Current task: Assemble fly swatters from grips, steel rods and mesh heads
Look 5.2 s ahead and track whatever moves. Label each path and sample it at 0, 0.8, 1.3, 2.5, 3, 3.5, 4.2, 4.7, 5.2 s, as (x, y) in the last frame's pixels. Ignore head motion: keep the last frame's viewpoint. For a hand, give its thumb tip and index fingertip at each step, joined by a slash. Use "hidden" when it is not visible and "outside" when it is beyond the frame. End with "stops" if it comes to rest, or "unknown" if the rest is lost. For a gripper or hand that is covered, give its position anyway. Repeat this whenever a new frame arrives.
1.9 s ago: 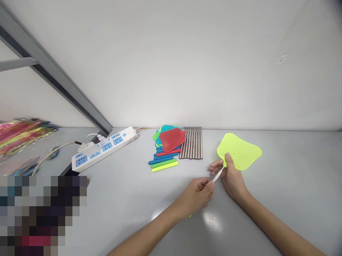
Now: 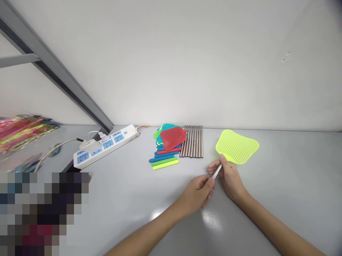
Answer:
neon yellow mesh swatter head: (237, 146) (239, 146) (239, 147) (207, 119) (161, 123) (157, 132) (148, 148) stops
telescopic steel rod with neon yellow grip: (208, 185) (210, 183) (210, 184) (198, 170) (192, 164) (193, 165) (193, 165) (195, 165) (196, 166)
left hand: (213, 178)/(215, 190) (212, 178)/(214, 190) (210, 177)/(213, 191) (200, 167)/(203, 169) (193, 164)/(194, 157) (183, 154)/(190, 155) (171, 150)/(181, 155) (174, 152)/(183, 158) (175, 152)/(186, 154)
right hand: (221, 156)/(210, 167) (224, 154)/(212, 165) (224, 156)/(213, 170) (216, 159)/(205, 167) (208, 168)/(200, 177) (203, 176)/(199, 182) (208, 170)/(200, 177) (210, 167)/(204, 178) (209, 168)/(204, 178)

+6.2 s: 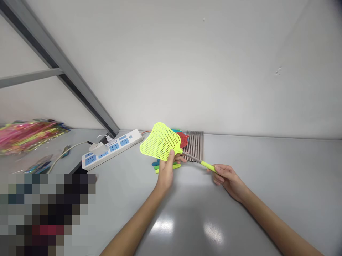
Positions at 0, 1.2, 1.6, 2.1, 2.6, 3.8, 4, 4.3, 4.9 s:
neon yellow mesh swatter head: (161, 142) (181, 164) (181, 165) (176, 162) (161, 155) (174, 163) (173, 166) (176, 171) (191, 172)
telescopic steel rod with neon yellow grip: (203, 164) (232, 176) (237, 177) (240, 176) (258, 165) (242, 177) (242, 176) (239, 177) (251, 166)
left hand: (174, 150)/(180, 153) (198, 168)/(210, 176) (198, 168)/(209, 166) (193, 166)/(204, 166) (170, 155)/(178, 152) (186, 165)/(200, 160) (189, 167)/(204, 165) (196, 174)/(211, 171) (186, 166)/(191, 160)
right hand: (215, 166)/(209, 172) (215, 166)/(209, 172) (217, 168)/(215, 175) (221, 170)/(220, 177) (250, 158)/(252, 163) (228, 170)/(226, 177) (226, 170)/(224, 177) (225, 171)/(227, 179) (241, 152)/(246, 166)

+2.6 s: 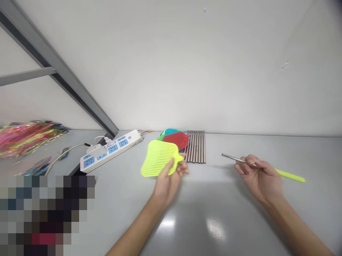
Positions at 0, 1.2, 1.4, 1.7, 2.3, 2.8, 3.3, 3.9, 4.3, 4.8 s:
neon yellow mesh swatter head: (160, 159) (174, 167) (173, 169) (176, 175) (192, 176) (194, 191) (189, 186) (193, 194) stops
telescopic steel rod with neon yellow grip: (263, 167) (246, 180) (246, 180) (243, 181) (255, 169) (250, 151) (233, 146) (241, 154) (242, 156) (240, 157)
left hand: (170, 158)/(178, 155) (187, 168)/(201, 162) (190, 170)/(206, 168) (197, 177)/(213, 174) (186, 170)/(191, 163) (194, 170)/(192, 168) (187, 167)/(185, 163) (193, 175)/(193, 174) (192, 174)/(194, 175) (189, 173)/(194, 175)
right hand: (253, 160)/(256, 165) (231, 173)/(229, 181) (228, 173)/(227, 180) (228, 174)/(230, 183) (245, 154)/(250, 169) (237, 137)/(241, 161) (230, 131)/(236, 148) (238, 138)/(245, 159) (240, 140)/(245, 161) (239, 142)/(244, 161)

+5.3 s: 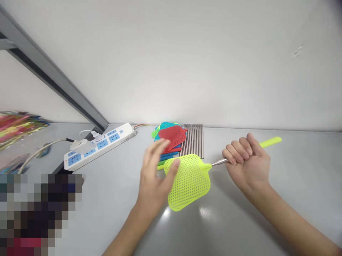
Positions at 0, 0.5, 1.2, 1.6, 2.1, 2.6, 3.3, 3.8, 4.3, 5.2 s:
neon yellow mesh swatter head: (188, 181) (196, 221) (197, 205) (188, 195) (178, 159) (166, 181) (154, 180) (144, 169) (149, 156) (108, 148)
telescopic steel rod with neon yellow grip: (247, 151) (248, 155) (255, 148) (261, 147) (255, 148) (233, 159) (231, 157) (220, 162) (226, 164) (221, 157)
left hand: (179, 163)/(173, 147) (220, 183)/(209, 199) (228, 174)/(221, 187) (218, 171)/(211, 184) (238, 172)/(239, 183) (211, 153)/(207, 172) (200, 153)/(196, 172) (206, 151)/(204, 173) unknown
right hand: (246, 136)/(251, 155) (245, 137)/(253, 162) (245, 132)/(253, 159) (258, 125)/(264, 150) (259, 130)/(259, 151) (233, 142)/(238, 160) (239, 139)/(245, 156) (225, 147)/(229, 161) (211, 152)/(208, 161) (216, 149)/(227, 172)

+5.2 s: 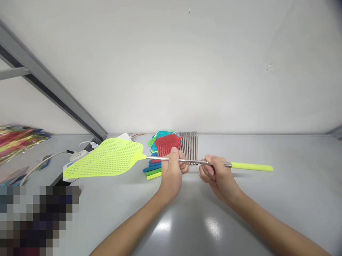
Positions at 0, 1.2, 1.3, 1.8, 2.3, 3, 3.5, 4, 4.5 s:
neon yellow mesh swatter head: (107, 158) (98, 173) (97, 173) (94, 170) (95, 180) (80, 163) (90, 175) (88, 170) (73, 159)
telescopic steel rod with neon yellow grip: (209, 163) (203, 165) (204, 164) (203, 161) (196, 167) (201, 156) (203, 164) (206, 160) (204, 152)
left hand: (177, 146)/(177, 166) (194, 154)/(189, 177) (193, 154)/(188, 177) (189, 151)/(184, 174) (201, 158)/(196, 181) (191, 150)/(182, 166) (200, 156)/(194, 180) (201, 154)/(189, 171) (191, 147)/(176, 160)
right hand: (205, 156)/(215, 176) (203, 158)/(214, 177) (204, 158)/(214, 176) (206, 155)/(218, 172) (200, 160)/(209, 178) (216, 148)/(227, 165) (205, 154)/(211, 175) (213, 150)/(223, 169) (221, 143)/(231, 161)

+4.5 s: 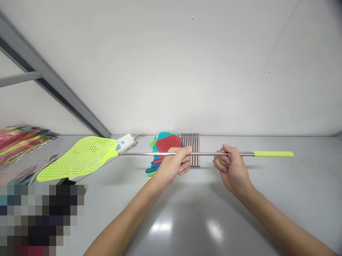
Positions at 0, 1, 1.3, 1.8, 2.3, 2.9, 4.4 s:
neon yellow mesh swatter head: (82, 159) (67, 173) (69, 171) (60, 174) (52, 183) (43, 176) (1, 149)
telescopic steel rod with neon yellow grip: (206, 154) (193, 162) (195, 160) (192, 160) (185, 162) (175, 168) (167, 150)
left hand: (194, 148)/(179, 161) (206, 156)/(193, 172) (203, 153)/(190, 169) (202, 153)/(188, 169) (202, 154)/(193, 172) (210, 158)/(200, 183) (184, 143)/(163, 158)
right hand: (224, 145)/(233, 163) (214, 152)/(224, 170) (216, 149)/(227, 167) (222, 147)/(233, 167) (224, 144)/(233, 166) (209, 158)/(219, 180) (236, 144)/(251, 158)

